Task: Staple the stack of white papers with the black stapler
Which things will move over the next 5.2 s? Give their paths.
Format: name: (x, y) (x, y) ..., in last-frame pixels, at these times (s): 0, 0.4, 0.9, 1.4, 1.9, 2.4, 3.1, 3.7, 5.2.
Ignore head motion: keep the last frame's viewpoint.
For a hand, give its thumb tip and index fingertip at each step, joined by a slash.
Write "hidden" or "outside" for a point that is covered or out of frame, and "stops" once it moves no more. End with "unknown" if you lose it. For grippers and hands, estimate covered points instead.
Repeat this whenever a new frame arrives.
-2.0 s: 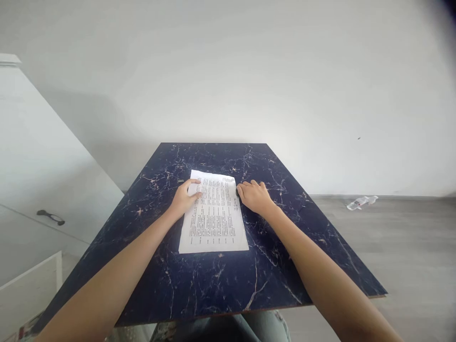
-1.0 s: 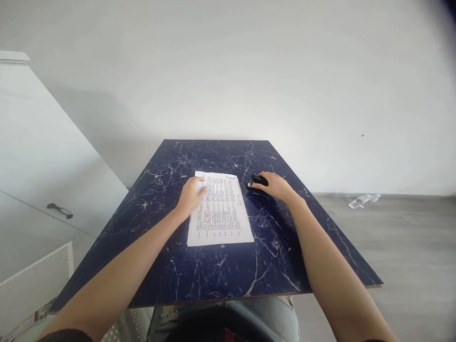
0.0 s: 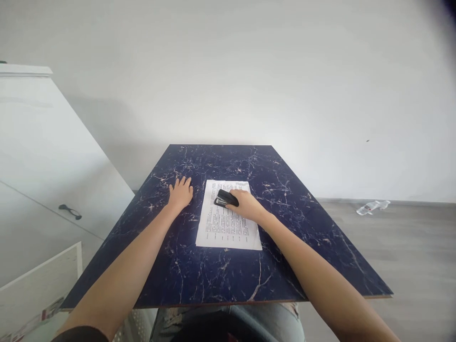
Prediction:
stack of white printed papers: (228, 216) (228, 216) (233, 225) (229, 220) stops
black stapler: (228, 199) (229, 200) (230, 208) (231, 205) (231, 206) (230, 206) (230, 190) (220, 195) (223, 200)
left hand: (192, 187)/(193, 180) (192, 187)/(196, 186) (193, 186)/(196, 185) (206, 182)/(212, 182) (186, 177)/(199, 176) (189, 177)/(201, 178) (196, 182)/(206, 179) (199, 182)/(209, 183) (218, 191)/(223, 191)
right hand: (228, 205)/(229, 201) (230, 207)/(233, 204) (233, 217)/(234, 212) (243, 197)/(235, 198) (245, 210)/(236, 204) (238, 208)/(233, 199) (234, 193)/(227, 186) (227, 202)/(214, 200) (220, 204)/(215, 202)

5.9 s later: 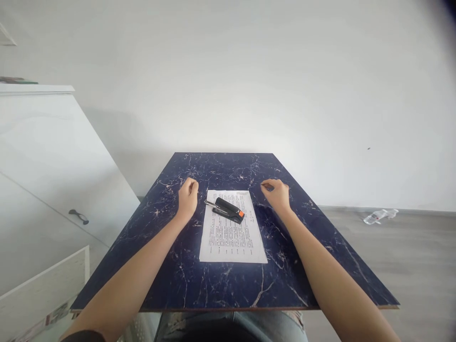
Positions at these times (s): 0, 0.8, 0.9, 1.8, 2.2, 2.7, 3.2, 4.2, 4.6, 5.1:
small silver staple strip: hidden hidden (198, 193) (191, 183) (201, 191) (206, 188) (212, 196) hidden hidden hidden
left hand: (196, 183)/(198, 189) (197, 192)/(200, 189) (199, 194)/(201, 191) (194, 183)/(191, 180) (202, 188)/(204, 188) (204, 186)/(209, 183) (213, 198)/(214, 191) (214, 207)/(216, 203) (214, 207)/(216, 203) (209, 191)/(214, 192)
right hand: (264, 187)/(261, 186) (279, 192)/(277, 184) (279, 191)/(279, 181) (277, 190)/(272, 187) (268, 191)/(263, 189) (235, 200)/(234, 195) (229, 214)/(229, 211) stops

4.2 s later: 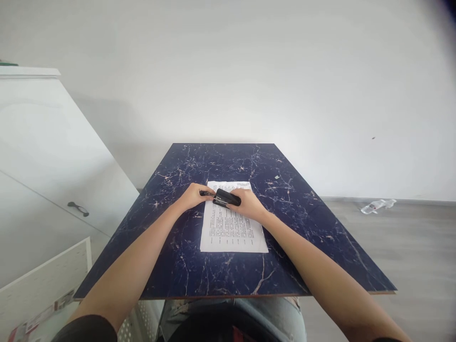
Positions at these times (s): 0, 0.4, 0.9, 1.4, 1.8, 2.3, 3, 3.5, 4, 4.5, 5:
black stapler: (228, 199) (228, 198) (227, 198) (224, 204) (223, 206) (221, 205) (236, 187) (235, 187) (237, 188) (237, 189) (234, 192)
left hand: (214, 198)/(216, 195) (214, 199)/(216, 195) (209, 182)/(214, 183) (206, 175)/(224, 191) (207, 177)/(225, 195) (201, 176)/(217, 194) (226, 193)/(223, 177) (227, 200)/(227, 180) (228, 202)/(231, 183) (224, 201)/(231, 186) (214, 195)/(220, 182)
right hand: (230, 205)/(231, 202) (230, 204)/(232, 203) (228, 204)/(231, 202) (224, 210)/(223, 203) (221, 212)/(221, 207) (219, 211)/(219, 205) (234, 191)/(235, 187) (233, 192)/(233, 189) (234, 191)/(235, 189) (233, 192)/(234, 189) (230, 196)/(232, 192)

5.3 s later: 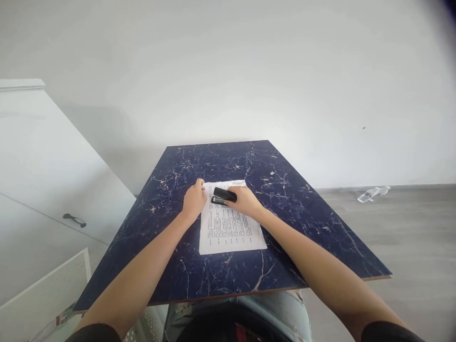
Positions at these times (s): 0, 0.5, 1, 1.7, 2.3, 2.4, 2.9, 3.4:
stack of white printed papers: (230, 218) (247, 215) (276, 216) (292, 217) stops
black stapler: (225, 197) (241, 195) (272, 196) (290, 197) (290, 197) (290, 197) (290, 197) (286, 197)
left hand: (200, 192)/(206, 183) (203, 195)/(208, 191) (204, 196)/(208, 192) (205, 195)/(210, 193) (214, 195)/(217, 201) (214, 195)/(217, 201) (214, 196)/(217, 201) (250, 244)/(256, 251)
right hand: (226, 201)/(228, 199) (245, 202)/(244, 196) (278, 206)/(272, 197) (248, 188)/(253, 187) (213, 213)/(216, 217) (213, 213)/(216, 217) (218, 215)/(223, 217) (288, 196)/(283, 184)

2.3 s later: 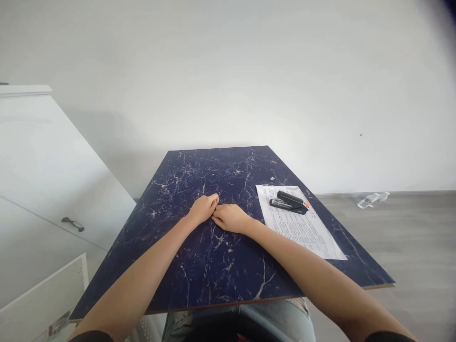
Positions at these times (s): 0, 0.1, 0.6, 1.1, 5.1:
black stapler: (289, 202) (289, 202) (289, 202) (288, 203) (166, 211)
left hand: (216, 200)/(218, 205) (216, 200)/(218, 205) (216, 200)/(218, 205) (252, 250)/(258, 257) unknown
right hand: (214, 218)/(218, 221) (214, 218)/(218, 222) (220, 219)/(225, 222) (289, 202)/(285, 189) (164, 201)/(173, 199)

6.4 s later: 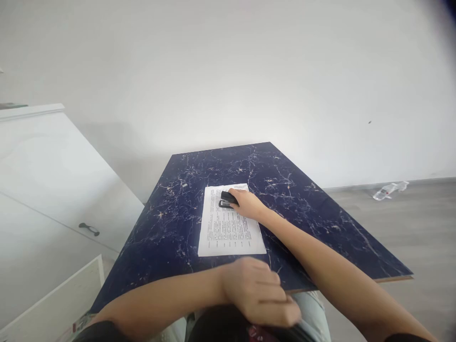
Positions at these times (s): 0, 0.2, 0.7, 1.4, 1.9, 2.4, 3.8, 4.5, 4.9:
stack of white printed papers: (229, 220) (230, 220) (230, 220) (230, 220) (228, 219) (226, 215) (223, 208) stops
black stapler: (229, 199) (232, 197) (260, 184) (258, 185) (258, 185) (259, 185) (255, 192) (251, 193) (250, 193)
left hand: (276, 310)/(275, 315) (225, 212)/(227, 212) (213, 196)/(203, 194) (217, 202)/(203, 194) (217, 205)/(204, 197) (208, 196)/(205, 196) (204, 191)/(203, 192) stops
right hand: (233, 205)/(230, 198) (234, 200)/(232, 195) (263, 186)/(261, 180) (262, 189)/(259, 183) (262, 189)/(259, 183) (262, 189)/(259, 183) (252, 192)/(248, 187) (251, 183)/(253, 191) (251, 184)/(253, 192)

